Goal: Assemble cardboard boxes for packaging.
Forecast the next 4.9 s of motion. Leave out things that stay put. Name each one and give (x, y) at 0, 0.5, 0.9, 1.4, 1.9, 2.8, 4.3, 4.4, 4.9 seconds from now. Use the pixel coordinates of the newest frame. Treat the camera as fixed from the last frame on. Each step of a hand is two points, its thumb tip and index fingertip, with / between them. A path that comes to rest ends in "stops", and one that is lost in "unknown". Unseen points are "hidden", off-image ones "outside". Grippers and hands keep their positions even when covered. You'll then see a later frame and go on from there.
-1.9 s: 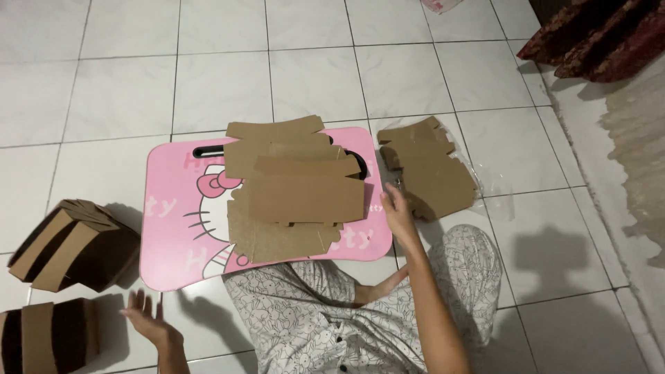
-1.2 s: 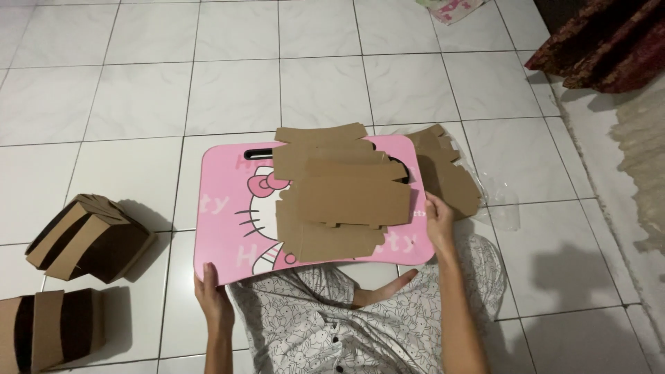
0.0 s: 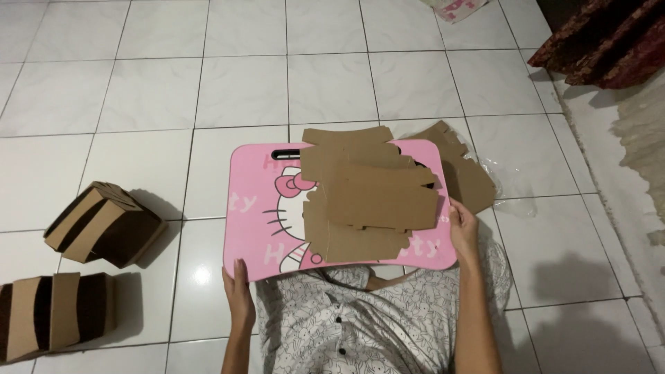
brown cardboard folding box: (382, 198) (388, 205) (372, 190) (372, 182) (372, 189) (361, 189) (360, 183) (360, 182) (363, 188)
left hand: (236, 263)/(221, 266) (320, 205)/(302, 186) (325, 184)/(307, 164) (330, 180)/(310, 159) (342, 181)/(326, 171) (334, 182)/(331, 183) (344, 192)/(295, 164) (344, 193)/(300, 161) (305, 178)/(316, 181)
right hand: (451, 209)/(450, 198) (435, 175)/(426, 172) (413, 163)/(408, 162) (414, 170)/(409, 172) (411, 169)/(407, 168) (388, 167)/(392, 166) (402, 165)/(403, 171) stops

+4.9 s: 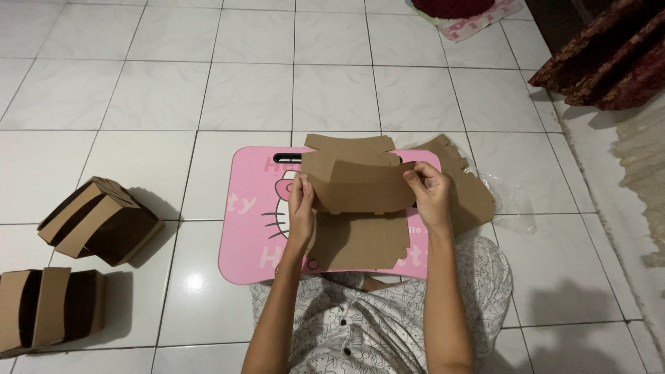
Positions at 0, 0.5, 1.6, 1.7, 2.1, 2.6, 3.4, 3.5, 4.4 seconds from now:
brown cardboard folding box: (364, 185) (369, 182) (349, 180) (348, 180) (354, 183) (360, 182) (367, 153) (382, 145) (345, 151)
left hand: (305, 181)/(316, 184) (332, 189)/(326, 171) (308, 185)/(313, 182) (310, 185)/(314, 182) (320, 186)/(320, 181) (337, 190)/(331, 183) (322, 183)/(313, 164) (317, 187)/(299, 170) (324, 189)/(322, 194)
right hand: (406, 170)/(408, 179) (404, 164)/(403, 168) (389, 178)/(401, 167) (386, 181)/(395, 167) (382, 185)/(382, 187) (396, 175)/(398, 177) (396, 177)/(396, 180) (406, 172)/(406, 175) (404, 174)/(416, 162)

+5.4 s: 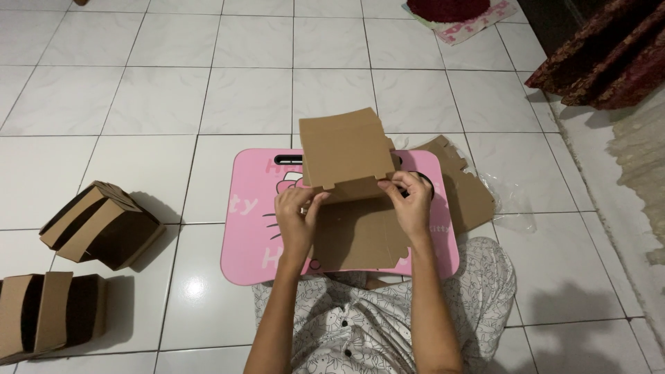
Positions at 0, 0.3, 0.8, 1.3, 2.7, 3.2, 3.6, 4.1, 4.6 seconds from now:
brown cardboard folding box: (347, 155) (348, 154) (360, 147) (334, 149) (358, 169) (362, 167) (388, 154) (377, 161) (358, 164)
left hand: (329, 195)/(321, 198) (327, 192)/(320, 198) (333, 195)/(290, 170) (326, 194)/(327, 197) (335, 180)/(329, 177) (338, 187)/(329, 190) (335, 193)/(311, 174) (346, 199)/(333, 181) (338, 199)/(336, 210)
right hand: (377, 182)/(386, 185) (379, 181)/(390, 186) (389, 172)/(394, 181) (376, 165)/(386, 148) (386, 189)/(392, 188) (387, 187)/(392, 185) (406, 179)/(409, 183) (399, 182)/(403, 185) (399, 181)/(405, 169)

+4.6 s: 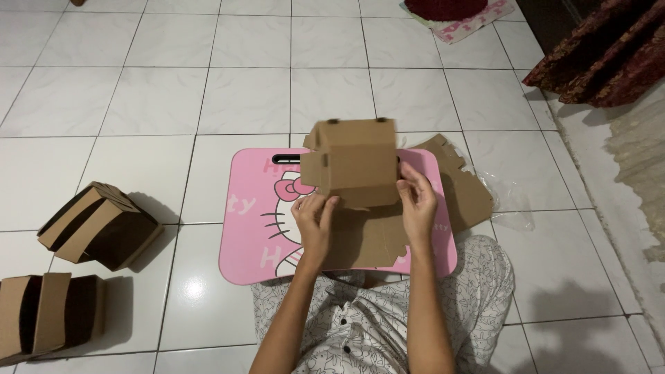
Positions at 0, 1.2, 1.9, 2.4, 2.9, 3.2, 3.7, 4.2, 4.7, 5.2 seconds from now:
brown cardboard folding box: (356, 163) (354, 164) (356, 168) (366, 168) (354, 177) (354, 178) (349, 171) (350, 173) (350, 175) (348, 189)
left hand: (336, 198)/(335, 209) (329, 195)/(336, 203) (326, 200)/(322, 201) (360, 203)/(362, 186) (348, 212)/(345, 184) (351, 216)/(346, 212) (348, 199)/(348, 198) (338, 193)/(340, 195) (336, 194)/(340, 194) (320, 205)/(330, 191)
right hand: (397, 180)/(403, 168) (384, 188)/(383, 180) (417, 182)/(400, 181) (429, 185)/(410, 182) (425, 172)/(411, 171) (426, 168)/(407, 163) (368, 195)/(367, 177) (370, 189)/(377, 174) (368, 195)/(378, 179) (401, 187)/(410, 175)

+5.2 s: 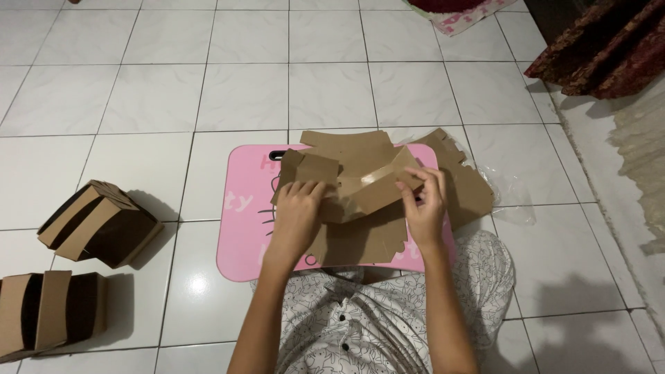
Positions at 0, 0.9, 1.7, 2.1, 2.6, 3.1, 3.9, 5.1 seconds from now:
brown cardboard folding box: (346, 185) (333, 184) (327, 187) (327, 187) (328, 188) (328, 189) (326, 190) (331, 191)
left hand: (317, 201)/(327, 187) (362, 188)/(358, 185) (373, 181)/(367, 183) (372, 179)/(366, 185) (372, 179)/(366, 188) (372, 176)/(374, 176) (368, 181)/(372, 181) (376, 187)/(378, 186)
right hand: (399, 183)/(408, 170) (378, 195)/(388, 192) (388, 194)/(379, 189) (387, 195)/(377, 188) (389, 200)/(379, 191) (394, 194)/(383, 187) (382, 192)/(392, 168) (390, 178)/(390, 179)

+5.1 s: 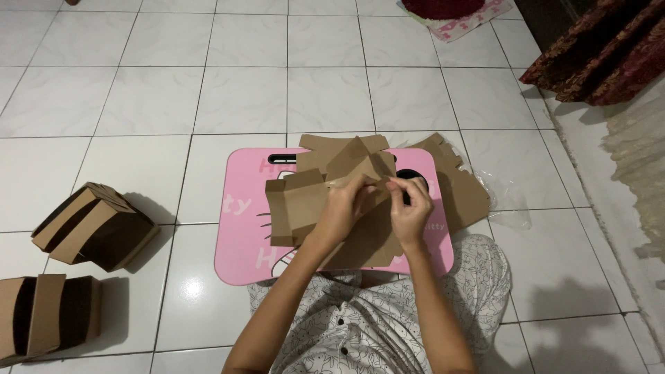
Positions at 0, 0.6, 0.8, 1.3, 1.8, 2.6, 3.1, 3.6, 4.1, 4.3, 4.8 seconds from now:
brown cardboard folding box: (330, 192) (339, 184) (339, 183) (341, 181) (344, 181) (345, 180) (344, 179) (341, 182) (336, 186) (336, 186) (342, 174)
left hand: (375, 188)/(377, 188) (366, 175)/(365, 159) (365, 178)/(362, 167) (365, 187)/(358, 189) (364, 188)/(357, 192) (372, 196)/(364, 199) (373, 200)/(364, 200) (369, 201)/(359, 201) (369, 199)/(361, 201) (367, 198)/(359, 201) (358, 218)/(368, 202)
right hand: (389, 180)/(389, 180) (372, 203)/(371, 194) (373, 199)/(378, 197) (381, 198)/(387, 201) (380, 201)/(388, 203) (384, 201)/(393, 203) (383, 201)/(390, 199) (386, 200)/(388, 201) (383, 205)/(397, 184) (379, 208)/(387, 185) (402, 199)/(395, 173)

